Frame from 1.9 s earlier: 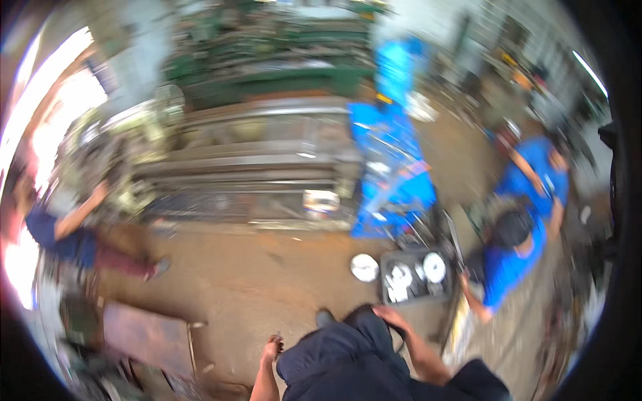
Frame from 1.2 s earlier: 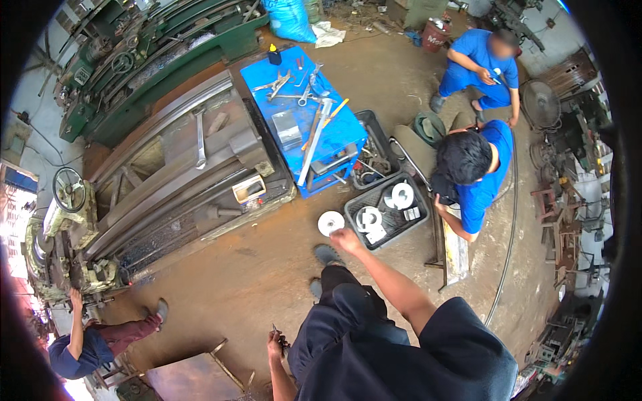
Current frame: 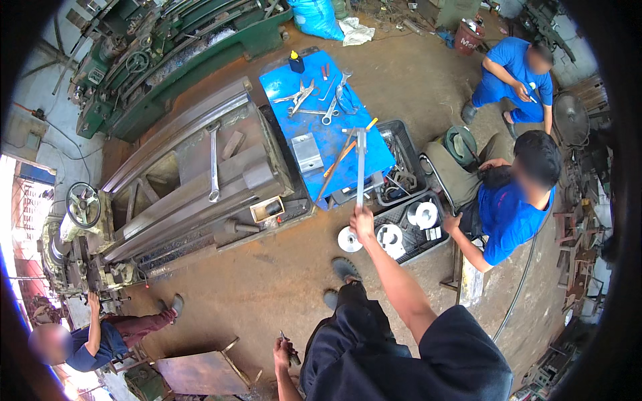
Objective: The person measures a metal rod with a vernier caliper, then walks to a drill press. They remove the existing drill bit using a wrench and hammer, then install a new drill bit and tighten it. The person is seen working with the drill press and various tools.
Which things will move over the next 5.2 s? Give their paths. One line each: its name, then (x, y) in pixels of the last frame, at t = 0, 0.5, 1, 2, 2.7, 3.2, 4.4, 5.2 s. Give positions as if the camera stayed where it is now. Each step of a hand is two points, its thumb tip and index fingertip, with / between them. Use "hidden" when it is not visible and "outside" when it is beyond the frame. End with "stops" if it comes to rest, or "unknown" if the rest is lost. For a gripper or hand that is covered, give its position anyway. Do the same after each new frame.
silver vernier caliper: (361, 167) (370, 143) (410, 149) (246, 320) (203, 315) (220, 340) (203, 359) (201, 365)
steel twist drill bit: (282, 337) (285, 310) (274, 319) (200, 387) (148, 365) (143, 363) (148, 384) (146, 384)
slotted metal collet sleeve: (295, 358) (291, 334) (266, 355) (215, 392) (159, 375) (152, 376) hidden hidden
left hand: (285, 340)/(288, 341) (287, 313)/(290, 315) (276, 322)/(281, 322) (202, 379)/(203, 380) (147, 365)/(148, 361) (142, 365)/(148, 365) (145, 385)/(153, 384) (149, 383)/(153, 385)
right hand: (359, 204)/(355, 213) (369, 183)/(364, 192) (405, 199)/(404, 191) (213, 369)/(202, 353) (159, 351)/(155, 334) (168, 366)/(173, 360) (158, 391)/(150, 380) (160, 382)/(163, 381)

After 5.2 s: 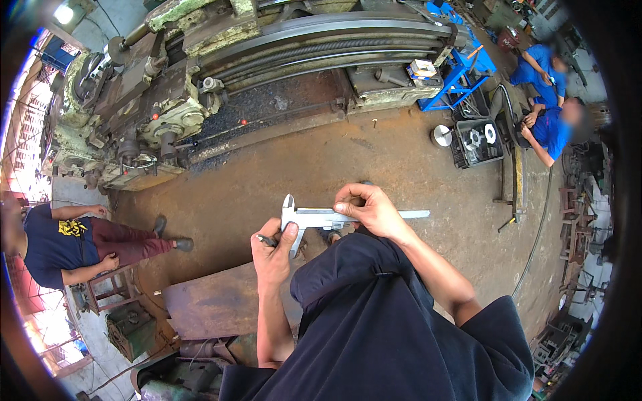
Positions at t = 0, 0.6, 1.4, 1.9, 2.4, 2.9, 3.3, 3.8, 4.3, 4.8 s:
silver vernier caliper: (347, 216) (353, 227) (374, 233) (413, 212) (449, 205) (448, 203) (447, 201) (458, 211) (468, 210) (474, 211)
steel twist drill bit: (267, 241) (274, 247) (298, 242) (338, 220) (375, 210) (371, 213) (368, 213) (400, 248) (420, 252) (424, 255)
left hand: (293, 224)/(292, 236) (299, 230)/(299, 244) (325, 229)/(323, 241) (361, 209)/(363, 219) (399, 198)/(396, 208) (398, 201)/(393, 207) (386, 204)/(388, 204) (424, 252)/(426, 257) (438, 257)/(449, 252) (429, 263)/(451, 251)
right hand: (335, 207)/(338, 208) (341, 215)/(342, 219) (362, 221)/(360, 221) (395, 226)/(403, 207) (433, 218)/(437, 195) (440, 218)/(441, 188) (440, 215)/(444, 198) (458, 232)/(461, 208) (468, 232)/(475, 207) (474, 232)/(481, 208)

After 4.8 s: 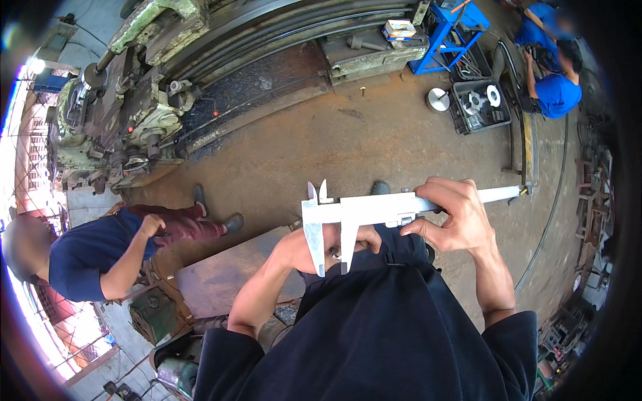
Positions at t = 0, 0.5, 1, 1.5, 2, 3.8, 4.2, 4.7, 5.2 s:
silver vernier caliper: (406, 204) (413, 209) (417, 213) (420, 215) (421, 218) (463, 123) (474, 49) (470, 13) outside
steel twist drill bit: (336, 254) (338, 258) (340, 260) (341, 266) (341, 266) (408, 101) (419, 12) outside outside
left hand: (343, 262)/(374, 251) (350, 272)/(373, 258) (356, 266)/(373, 263) (356, 271)/(377, 266) (354, 276)/(377, 266) (413, 86)/(409, 95) (436, 5)/(441, 23) outside outside
right hand: (406, 231)/(419, 199) (410, 237)/(430, 205) (413, 242)/(434, 211) (413, 243)/(437, 212) (412, 244)/(438, 215) (456, 132)/(464, 121) (460, 61)/(469, 64) (464, 22)/(468, 21) (470, 20)/(464, 12)

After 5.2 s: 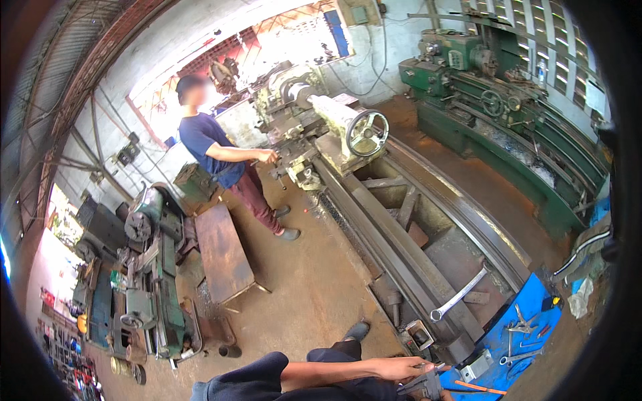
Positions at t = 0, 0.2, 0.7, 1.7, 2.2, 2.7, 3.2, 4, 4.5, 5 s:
silver vernier caliper: (439, 387) (447, 375) (440, 379) (483, 356) (481, 361) (484, 366) stops
steel twist drill bit: (416, 367) (416, 356) (412, 340) (376, 308) (375, 324) (423, 362) outside outside outside hidden
slotted metal collet sleeve: hidden hidden hidden (371, 337) (372, 352) (413, 393) outside outside outside hidden
left hand: (435, 365)/(441, 369) (429, 354)/(443, 351) (430, 341)/(435, 343) (397, 312)/(402, 313) (395, 327)/(399, 329) (439, 362)/(447, 361) outside outside outside unknown
right hand: (425, 400)/(438, 391) (439, 388)/(451, 376) (421, 386)/(438, 379) (481, 351)/(484, 351) (479, 360)/(486, 354) outside/(418, 398) outside outside outside unknown

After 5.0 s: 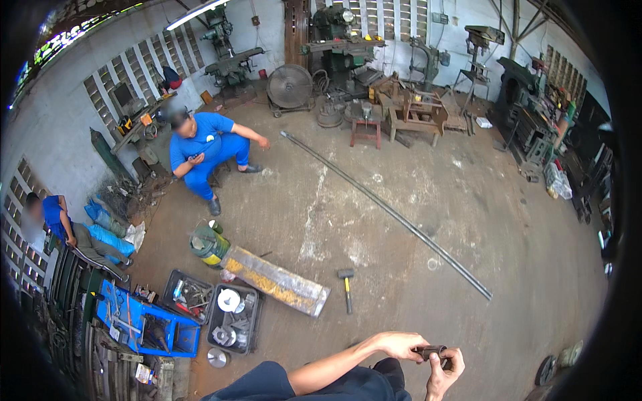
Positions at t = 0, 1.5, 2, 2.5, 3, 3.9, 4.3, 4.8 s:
steel twist drill bit: (417, 350) (322, 89) (285, 78) (261, 85) (252, 77) (235, 68) (243, 60) (246, 54)
slotted metal collet sleeve: (434, 352) (315, 87) (279, 77) (254, 85) (247, 75) (232, 68) (242, 59) (245, 51)
left hand: (421, 361)/(421, 359) (321, 88)/(325, 90) (284, 77)/(287, 78) (260, 84)/(261, 85) (251, 74)/(253, 75) (234, 66)/(236, 68) (232, 75)/(232, 77) (233, 92)/(234, 94)
right hand: (430, 356)/(438, 361) (403, 183)/(402, 186) (341, 108)/(341, 110) (274, 85)/(273, 88) (256, 77)/(256, 80) (236, 69)/(237, 71) (243, 60)/(243, 62) (246, 54)/(246, 56)

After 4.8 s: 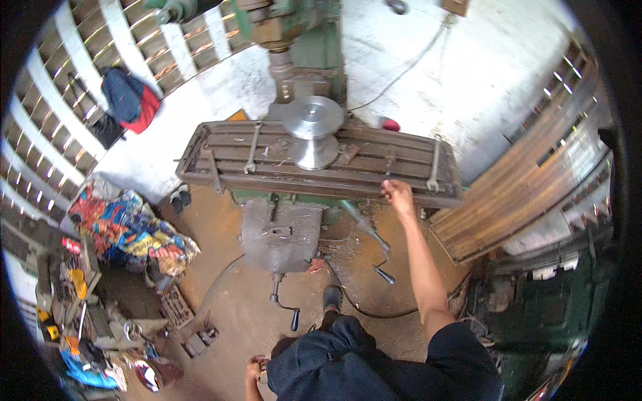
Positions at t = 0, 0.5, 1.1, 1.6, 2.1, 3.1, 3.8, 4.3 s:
left hand: (262, 360)/(264, 356) (284, 349)/(284, 348) (281, 381)/(281, 376) outside (251, 398)/(261, 395) outside outside outside
right hand: (385, 182)/(383, 190) (398, 169)/(397, 169) (279, 269)/(279, 261) (219, 371)/(218, 369) (223, 334)/(225, 330) (163, 379)/(166, 379) (126, 383)/(127, 382) (117, 397)/(119, 396)

